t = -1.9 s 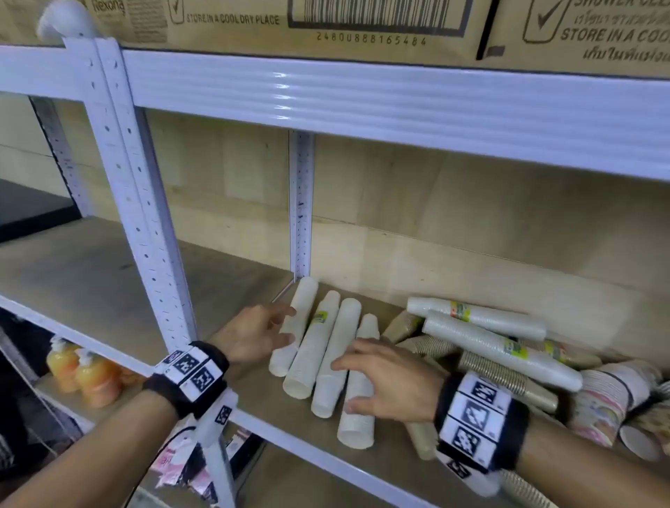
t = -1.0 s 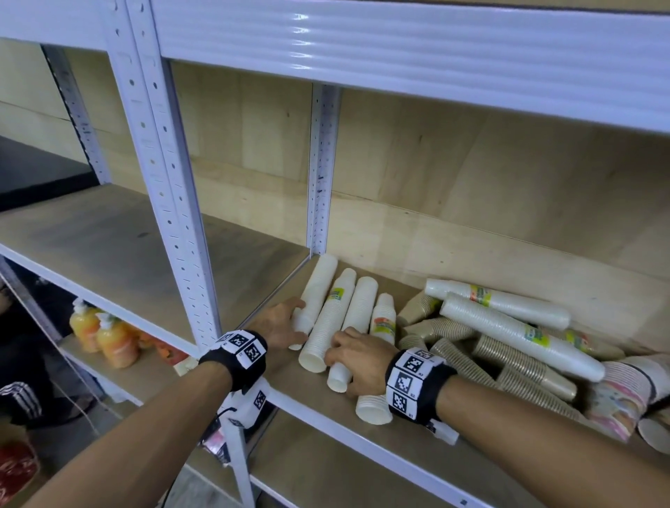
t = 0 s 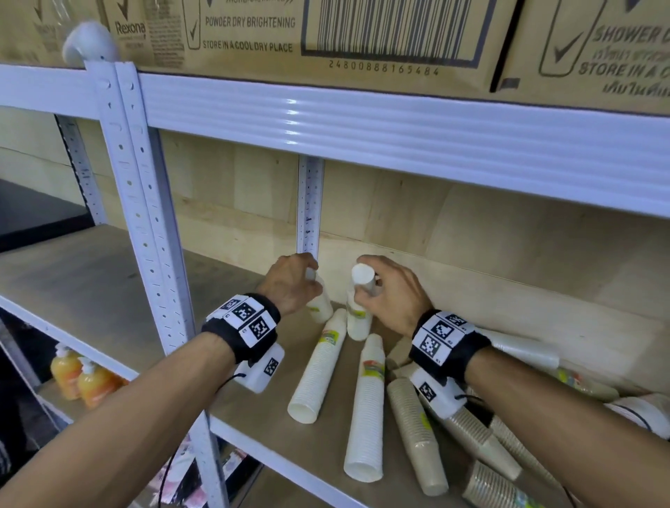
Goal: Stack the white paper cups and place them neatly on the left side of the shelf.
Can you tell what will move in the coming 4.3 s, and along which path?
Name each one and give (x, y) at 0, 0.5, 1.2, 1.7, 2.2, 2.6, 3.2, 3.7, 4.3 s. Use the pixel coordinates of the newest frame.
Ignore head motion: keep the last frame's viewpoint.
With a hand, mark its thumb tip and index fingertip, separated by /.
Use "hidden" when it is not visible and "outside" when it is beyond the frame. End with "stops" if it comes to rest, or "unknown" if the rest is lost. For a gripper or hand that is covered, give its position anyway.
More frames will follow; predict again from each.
stack of white paper cups: (317, 302) (315, 281) (295, 280) (296, 280) (296, 279) (304, 229) stops
stack of white paper cups: (360, 304) (350, 259) (313, 268) (311, 265) (312, 264) (338, 266) stops
stack of white paper cups: (318, 367) (318, 367) (318, 367) (318, 367) (318, 367) (318, 367) (318, 367) (346, 370) (344, 369)
stack of white paper cups: (513, 348) (513, 348) (513, 348) (513, 348) (513, 348) (513, 348) (513, 348) (513, 348) (472, 313)
left hand: (315, 284)/(315, 268) (320, 230)/(319, 220) (311, 226)/(308, 219) (307, 229)/(307, 217) (309, 228)/(308, 215) (333, 208)/(327, 191) (381, 288)/(371, 271) (364, 346)/(348, 323) (357, 360)/(339, 330)
right hand: (357, 288)/(356, 262) (357, 227)/(362, 214) (321, 240)/(323, 232) (322, 236)/(323, 222) (321, 242)/(328, 216) (352, 247)/(359, 220) (454, 316)/(457, 290) (470, 334)/(467, 311) (462, 340)/(461, 332)

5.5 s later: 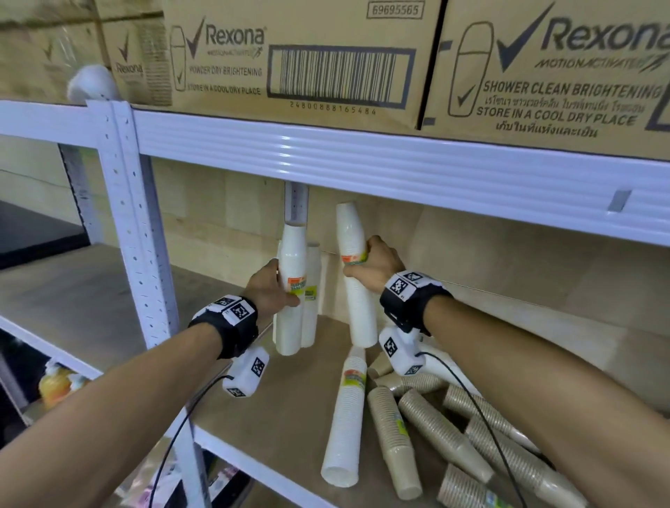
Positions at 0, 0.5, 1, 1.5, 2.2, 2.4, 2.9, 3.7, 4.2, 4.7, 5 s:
stack of white paper cups: (292, 290) (280, 307) (281, 312) (279, 311) (279, 311) (278, 311) (288, 297) stops
stack of white paper cups: (356, 275) (311, 306) (305, 312) (302, 312) (302, 313) (302, 312) (319, 309) stops
stack of white paper cups: (347, 418) (347, 418) (347, 418) (347, 418) (347, 418) (347, 418) (347, 418) (347, 418) (345, 416) (344, 406) (352, 369)
stack of white paper cups: (464, 373) (464, 373) (464, 373) (464, 373) (464, 373) (464, 373) (464, 373) (464, 373) (479, 379) (476, 368) (465, 346)
left hand: (298, 302)/(289, 273) (287, 322)/(279, 292) (288, 326)/(281, 300) (299, 263)/(283, 252) (295, 264)/(290, 256) (296, 253)/(287, 239) (363, 224)/(355, 208) (379, 369)/(365, 348) (371, 401)/(347, 355) (362, 391)/(349, 356) (365, 364)/(357, 330)
right hand: (344, 270)/(361, 253) (304, 308)/(320, 289) (298, 315)/(314, 297) (297, 265)/(312, 251) (304, 268)/(311, 257) (309, 266)/(317, 250) (392, 270)/(400, 252) (501, 398)/(503, 364) (516, 416)/(511, 390) (508, 391)/(506, 368) (485, 335)/(488, 317)

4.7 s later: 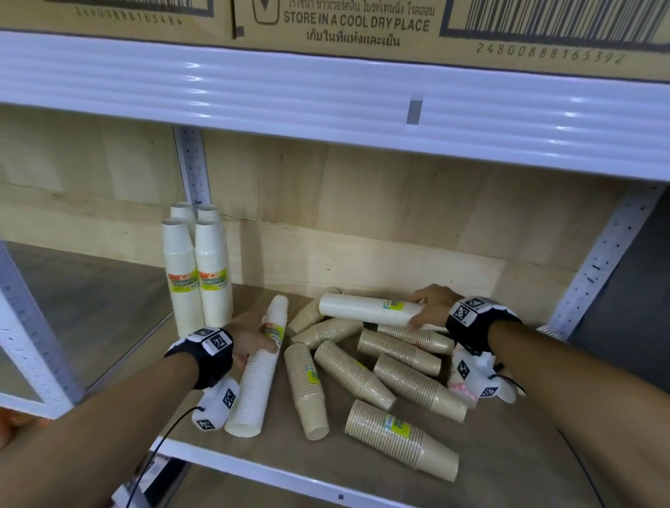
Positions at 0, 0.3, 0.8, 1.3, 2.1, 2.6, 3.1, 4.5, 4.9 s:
stack of white paper cups: (260, 368) (261, 331) (244, 289) (223, 301) (216, 303) (217, 305) (215, 306) (134, 310) (119, 314)
stack of white paper cups: (379, 311) (364, 292) (307, 257) (254, 295) (254, 304) (256, 302) (257, 302) (186, 307) (172, 310)
left hand: (277, 350)/(266, 319) (276, 324)/(268, 292) (258, 294)/(244, 260) (244, 306)/(227, 270) (242, 264)/(227, 245) (243, 264)/(229, 250) (244, 265)/(233, 249) (167, 271)/(157, 250) (155, 273)/(144, 254)
right hand: (408, 328)/(408, 308) (384, 280)/(389, 263) (308, 216)/(309, 185) (250, 255)/(248, 224) (251, 253)/(256, 237) (252, 248)/(257, 240) (254, 251)/(259, 243) (179, 248)/(194, 241) (160, 251)/(177, 245)

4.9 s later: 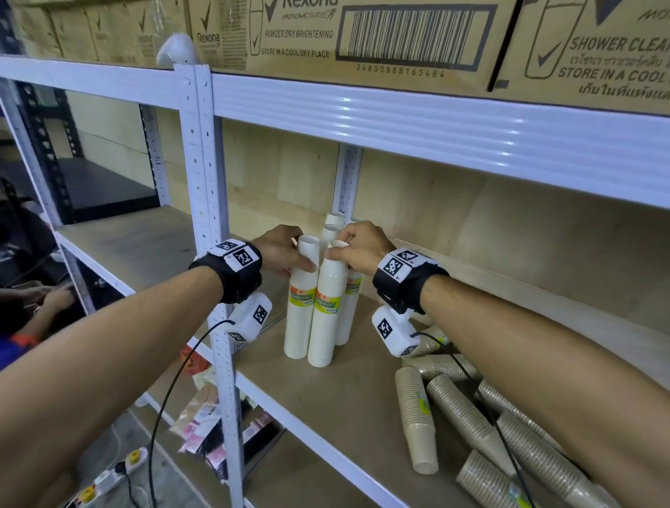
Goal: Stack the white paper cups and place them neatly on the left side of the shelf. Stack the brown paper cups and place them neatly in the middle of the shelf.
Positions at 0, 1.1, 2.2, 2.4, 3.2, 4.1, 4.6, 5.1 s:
stack of white paper cups: (301, 299) (304, 272) stops
stack of white paper cups: (328, 305) (331, 283) stops
stack of brown paper cups: (417, 419) (417, 419) (406, 434) (402, 433) (409, 379) (407, 368) (411, 369) (413, 369)
stack of brown paper cups: (494, 486) (494, 486) outside (510, 507) (467, 419) (432, 387) (444, 391) (445, 391)
left hand: (315, 269)/(308, 251) (433, 297)/(437, 276) (412, 457)/(435, 452) (407, 458)/(427, 453) (432, 375)/(450, 360) (421, 348)/(435, 335) (423, 347)/(436, 337) (431, 347)/(440, 337)
right hand: (324, 252)/(335, 249) (442, 304)/(456, 297) outside outside/(537, 505) (489, 416)/(496, 395) (426, 356)/(454, 357) (431, 362)/(452, 360) (437, 364)/(453, 358)

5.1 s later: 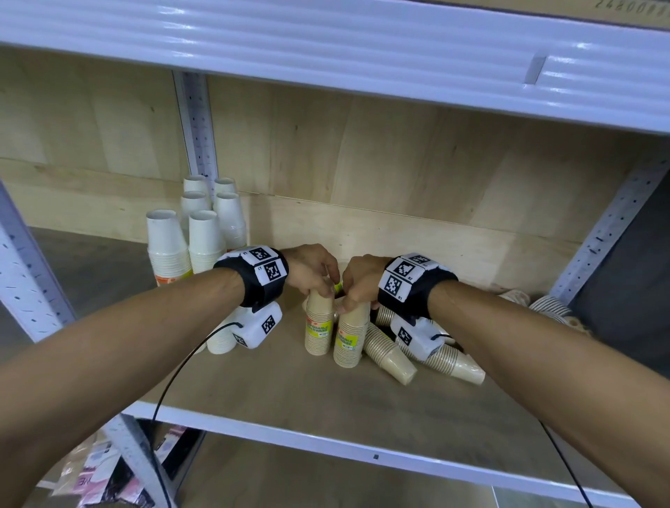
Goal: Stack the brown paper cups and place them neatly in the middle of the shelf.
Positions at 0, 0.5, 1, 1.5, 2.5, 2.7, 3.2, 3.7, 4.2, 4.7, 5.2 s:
stack of brown paper cups: (319, 322) (320, 323) (298, 279) (297, 258) (301, 257) (300, 255) (279, 245) stops
stack of brown paper cups: (352, 331) (349, 329) (333, 280) (325, 255) (321, 247) (304, 249) stops
stack of brown paper cups: (387, 354) (387, 354) (387, 354) (387, 354) (387, 354) (387, 354) (387, 354) (387, 354) (373, 344) (374, 337) (378, 314)
left hand: (332, 295)/(338, 283) (328, 292)/(331, 282) (297, 245)/(304, 239) (283, 229)/(285, 224) (284, 236)/(294, 228) (287, 227)/(296, 218) (333, 265)/(338, 252) (335, 312)/(337, 291) (329, 328)/(335, 299) (327, 309)/(332, 289) (344, 272)/(348, 261)
right hand: (340, 309)/(353, 298) (345, 303)/(349, 291) (326, 254)/(322, 240) (312, 241)/(310, 228) (308, 243)/(301, 244) (315, 242)/(310, 228) (357, 272)/(358, 259) (383, 332)/(390, 313) (378, 363)/(391, 335) (387, 352)/(393, 335) (386, 302)/(394, 287)

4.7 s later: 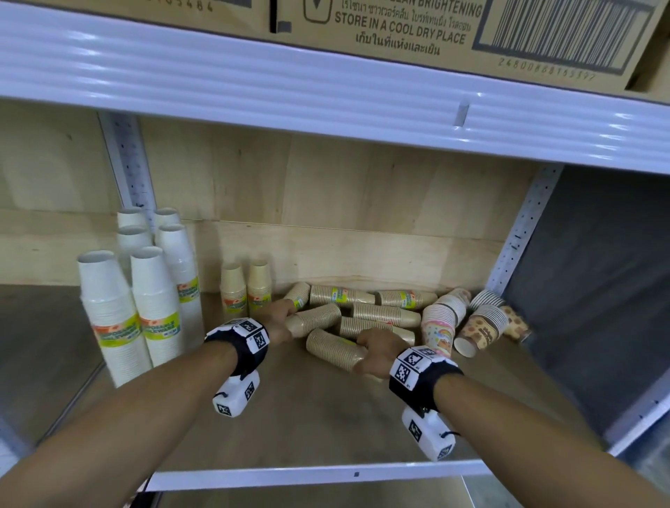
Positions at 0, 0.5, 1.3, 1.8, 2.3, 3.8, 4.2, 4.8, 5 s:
stack of brown paper cups: (309, 320) (302, 319) (307, 330) (308, 328) (308, 327) hidden (241, 307) stops
stack of brown paper cups: (340, 353) (342, 330) (332, 330) (333, 330) (332, 330) (275, 323) (254, 307) (263, 309) (262, 310)
left hand: (289, 332)/(293, 310) (303, 293)/(306, 281) (311, 294)/(314, 282) (315, 291)/(317, 282) (316, 293)/(317, 286) unknown
right hand: (354, 366)/(358, 347) (348, 317)/(354, 301) (328, 297)/(339, 291) (330, 296)/(337, 298) (329, 297)/(332, 296) (273, 293)/(275, 287) (255, 279)/(258, 278) stops

